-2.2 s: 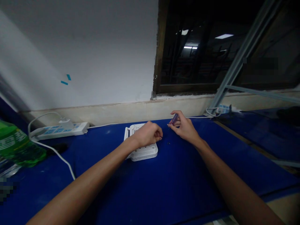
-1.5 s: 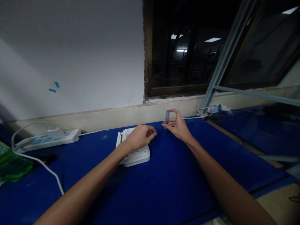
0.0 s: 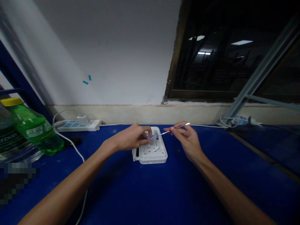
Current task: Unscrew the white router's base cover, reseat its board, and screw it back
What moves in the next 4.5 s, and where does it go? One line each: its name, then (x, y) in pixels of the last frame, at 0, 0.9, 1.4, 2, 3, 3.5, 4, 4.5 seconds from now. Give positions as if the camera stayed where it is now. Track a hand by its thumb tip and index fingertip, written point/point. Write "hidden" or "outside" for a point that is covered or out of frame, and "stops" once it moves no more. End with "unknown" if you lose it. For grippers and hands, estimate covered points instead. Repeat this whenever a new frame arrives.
clear-handled screwdriver: (168, 132) (183, 129) (176, 135) (181, 145) (178, 140) (177, 143) stops
white router base cover: (152, 146) (148, 147) (148, 148) (145, 146) stops
white router shell: (152, 151) (148, 152) (147, 154) (144, 151) stops
left hand: (150, 143)/(152, 138) (167, 164)/(159, 160) (150, 169)/(157, 137) (148, 165)/(158, 134) (147, 165)/(161, 129) (144, 168)/(162, 133) (144, 166)/(160, 131) (144, 166)/(159, 133)
right hand: (171, 129)/(174, 128) (180, 122)/(177, 123) (171, 134)/(170, 137) (177, 148)/(177, 152) (173, 140)/(172, 142) (172, 143)/(173, 148) stops

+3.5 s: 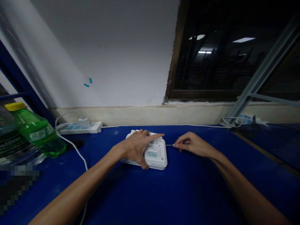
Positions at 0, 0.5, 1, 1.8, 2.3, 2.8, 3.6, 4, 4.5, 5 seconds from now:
clear-handled screwdriver: (179, 144) (180, 143) (179, 144) (178, 142) (181, 143) (174, 135) (164, 140) (166, 141) (162, 144) (165, 137)
left hand: (146, 170)/(163, 134) (145, 168)/(161, 133) (146, 169)/(160, 134) (156, 164)/(160, 128) (150, 168)/(161, 139) (164, 159)/(164, 136) (151, 140)/(152, 137) (151, 142)/(153, 138) (154, 145)/(155, 142) (163, 143)/(158, 144)
right hand: (173, 145)/(175, 149) (174, 144)/(175, 148) (173, 145)/(174, 149) (173, 140)/(175, 145) (173, 136)/(173, 135) (175, 132)/(175, 132) (170, 142)/(165, 141) (171, 142)/(167, 143) (167, 143)/(167, 140) (170, 136)/(173, 133)

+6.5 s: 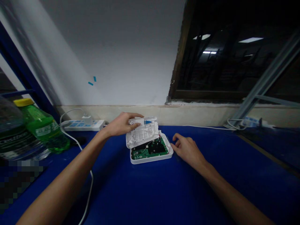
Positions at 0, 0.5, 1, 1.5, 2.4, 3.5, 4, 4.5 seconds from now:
clear-handled screwdriver: (179, 150) (180, 162) stops
white router base cover: (142, 132) (140, 133) (140, 130) (155, 132) (142, 150) (143, 152) (135, 147) (150, 133)
white router shell: (151, 149) (150, 151) (149, 156) (151, 156) (153, 162) stops
left hand: (140, 124)/(145, 118) (138, 125)/(143, 119) (140, 120)/(144, 113) (154, 132)/(160, 127) (136, 137)/(137, 134) (138, 138)/(139, 135) (132, 134)/(132, 132) (141, 122)/(139, 120)
right hand: (172, 144)/(173, 142) (167, 147)/(166, 146) (169, 152)/(168, 150) (171, 153)/(169, 153) (153, 140)/(150, 137) (153, 142)/(146, 133) (160, 135)/(155, 127) (166, 129)/(165, 121)

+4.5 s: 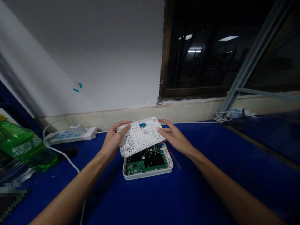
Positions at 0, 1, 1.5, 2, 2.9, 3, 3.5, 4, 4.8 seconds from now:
clear-handled screwdriver: (175, 159) (175, 159) (174, 158) (173, 139) (173, 151) (174, 152) (174, 154) hidden hidden
white router base cover: (142, 136) (193, 143) stops
left hand: (133, 126)/(131, 123) (151, 180)/(154, 143) (147, 182)/(153, 145) (143, 182)/(150, 142) (143, 184)/(148, 143) (143, 179)/(149, 142) (137, 173)/(149, 143) (136, 171)/(142, 144) (134, 171)/(143, 149)
right hand: (159, 129)/(158, 121) (206, 135)/(204, 132) (169, 153)/(168, 147) (169, 133)/(163, 131) (171, 159)/(171, 159) (171, 157)/(172, 158) (174, 156)/(176, 158) (168, 144)/(166, 143) (158, 164)/(145, 152)

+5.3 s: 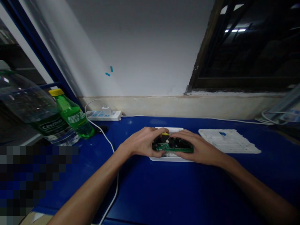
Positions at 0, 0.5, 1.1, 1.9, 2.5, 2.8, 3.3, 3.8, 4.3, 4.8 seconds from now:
green circuit board: (171, 144) (168, 142) (172, 137) (170, 135) (174, 132) (175, 138) (178, 138) (176, 135) (175, 135) (166, 140)
left hand: (163, 152)/(170, 135) (159, 148)/(168, 133) (165, 137)/(171, 135) (164, 128)/(163, 124) (165, 130)/(166, 124) (156, 135)/(164, 134) (156, 134)/(167, 134) (161, 137)/(165, 131) (164, 132)/(163, 124) (159, 127)/(157, 126)
right hand: (179, 153)/(169, 139) (175, 149)/(168, 138) (181, 154)/(175, 127) (181, 150)/(181, 122) (185, 138)/(190, 138) (196, 142)/(187, 140) (195, 143)/(185, 137) (186, 139)/(184, 137) (186, 137)/(186, 131) (191, 134)/(187, 131)

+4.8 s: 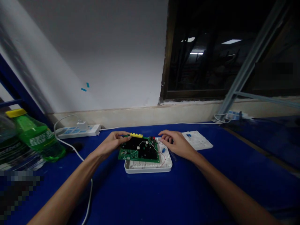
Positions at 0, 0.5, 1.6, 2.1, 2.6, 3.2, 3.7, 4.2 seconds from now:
green circuit board: (139, 149) (139, 148) (139, 150) (141, 151) (144, 155) (146, 157) (145, 157) (149, 156)
left hand: (133, 138)/(133, 137) (132, 138)/(132, 138) (132, 138)/(133, 138) (134, 139)/(135, 140) (137, 142)/(138, 142) (139, 143)/(140, 145) (139, 144)/(140, 145) (141, 144)/(139, 138)
right hand: (161, 140)/(158, 137) (163, 149)/(157, 145) (158, 144)/(156, 139) (162, 136)/(160, 129) (165, 147)/(165, 147) (157, 156)/(157, 151) (158, 152)/(156, 149) (161, 147)/(158, 146)

